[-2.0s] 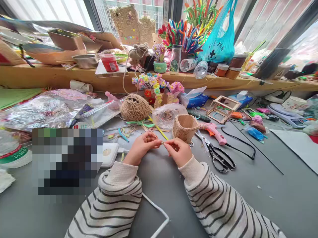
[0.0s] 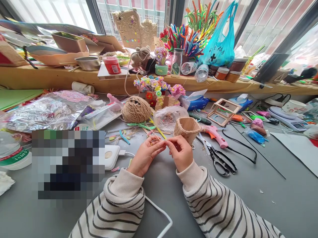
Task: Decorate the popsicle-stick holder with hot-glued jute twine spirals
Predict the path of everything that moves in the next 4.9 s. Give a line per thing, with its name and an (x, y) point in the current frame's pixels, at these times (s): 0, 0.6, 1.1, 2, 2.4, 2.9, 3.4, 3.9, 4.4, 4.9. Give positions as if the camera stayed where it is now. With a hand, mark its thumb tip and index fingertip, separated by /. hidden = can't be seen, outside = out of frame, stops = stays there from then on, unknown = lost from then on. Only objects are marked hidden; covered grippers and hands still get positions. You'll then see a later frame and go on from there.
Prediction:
ball of jute twine: (136, 110) (136, 110) (136, 110) (136, 110) (137, 109) (136, 106) (135, 107) (138, 104) stops
jute twine strand with coiled end: (165, 141) (165, 143) (165, 144) (168, 149) (168, 152) (169, 156) (174, 159) (176, 162) (177, 154) (176, 155)
left hand: (165, 142)/(160, 140) (167, 144)/(160, 142) (166, 144)/(160, 141) (156, 139)/(150, 130) (146, 130)/(148, 119) (143, 125)/(147, 111) (142, 122)/(143, 108) (142, 125)/(146, 112) (178, 157)/(179, 150) (174, 154)/(175, 156)
right hand: (167, 142)/(166, 143) (167, 142)/(165, 144) (168, 144)/(166, 146) (169, 148)/(169, 151) (170, 152)/(169, 153) (171, 156)/(171, 158) (177, 159)/(178, 161) (178, 162)/(180, 164) (177, 153)/(178, 155) (176, 155)/(178, 158)

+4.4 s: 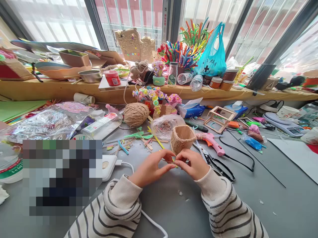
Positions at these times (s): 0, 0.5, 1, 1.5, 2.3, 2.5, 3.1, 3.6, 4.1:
jute twine strand with coiled end: (174, 163) (173, 165) (173, 167) (172, 167) (166, 150) (165, 150) (166, 154) (167, 157) (167, 159)
left hand: (175, 167)/(176, 158) (171, 163)/(172, 166) (171, 166)/(172, 167) (170, 166)/(171, 165) (163, 150)/(159, 150) (163, 150)/(159, 150) (165, 154)/(163, 149) (167, 157)/(165, 151) (167, 159)/(166, 154)
right hand: (175, 162)/(176, 164) (174, 164)/(176, 167) (174, 168)/(176, 169) (173, 167)/(174, 168) (169, 150)/(167, 152) (167, 150)/(166, 151) (170, 152)/(168, 157) (169, 155)/(169, 159) (168, 157)/(170, 162)

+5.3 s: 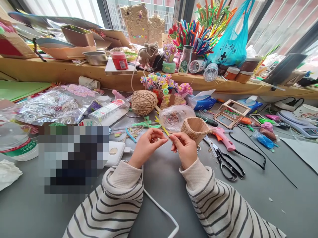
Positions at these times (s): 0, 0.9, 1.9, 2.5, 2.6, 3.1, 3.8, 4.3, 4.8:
jute twine strand with coiled end: (168, 138) (169, 148) (168, 140) (169, 142) (168, 143) (169, 142) (169, 142) (167, 146) (169, 142)
left hand: (169, 140)/(162, 135) (170, 147)/(166, 140) (167, 141)/(160, 136) (168, 142)/(161, 136) (167, 140)/(161, 136) (169, 143)/(167, 140) (170, 142)/(169, 139) (171, 143)/(167, 138) (169, 142)/(165, 135)
right hand: (171, 136)/(170, 138) (170, 146)/(171, 151) (170, 143)/(169, 144) (170, 144)/(171, 146) (169, 145)/(170, 147) (170, 143)/(170, 145) (170, 143)/(169, 146) (166, 148)/(165, 152) (171, 145)/(169, 141)

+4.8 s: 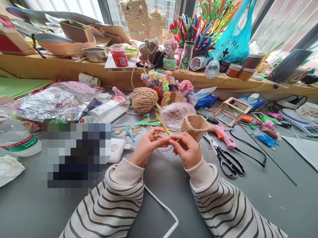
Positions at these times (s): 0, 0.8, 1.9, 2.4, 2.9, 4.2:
left hand: (169, 140)/(165, 132) (174, 144)/(175, 145) (171, 141)/(170, 143) (171, 140)/(171, 142) (168, 139)/(171, 140) (172, 144)/(173, 140)

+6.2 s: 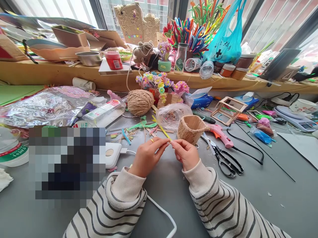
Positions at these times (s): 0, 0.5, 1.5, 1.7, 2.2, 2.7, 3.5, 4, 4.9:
left hand: (166, 145)/(169, 141) (168, 147)/(170, 142) (168, 147)/(169, 145) (168, 147)/(170, 144) (168, 147)/(170, 144) (167, 147)/(170, 144) (172, 147)/(171, 147) stops

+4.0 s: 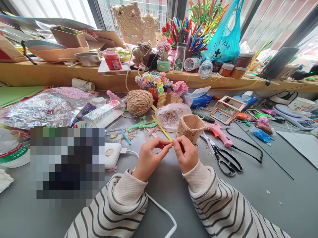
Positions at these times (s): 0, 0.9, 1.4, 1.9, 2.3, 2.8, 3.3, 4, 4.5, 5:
left hand: (172, 146)/(171, 146) (169, 146)/(170, 146) (167, 147)/(169, 148) (167, 147)/(168, 148) (168, 148)/(169, 148) (170, 148)/(172, 146) (171, 145)/(171, 150) (172, 147)/(171, 153) stops
right hand: (175, 142)/(172, 147) (174, 142)/(172, 148) (178, 141)/(173, 146) (176, 145)/(173, 144) (175, 147)/(171, 144) (176, 145)/(173, 144) (175, 147)/(170, 146) (174, 151)/(167, 147) (174, 152)/(168, 147) (172, 152)/(167, 146)

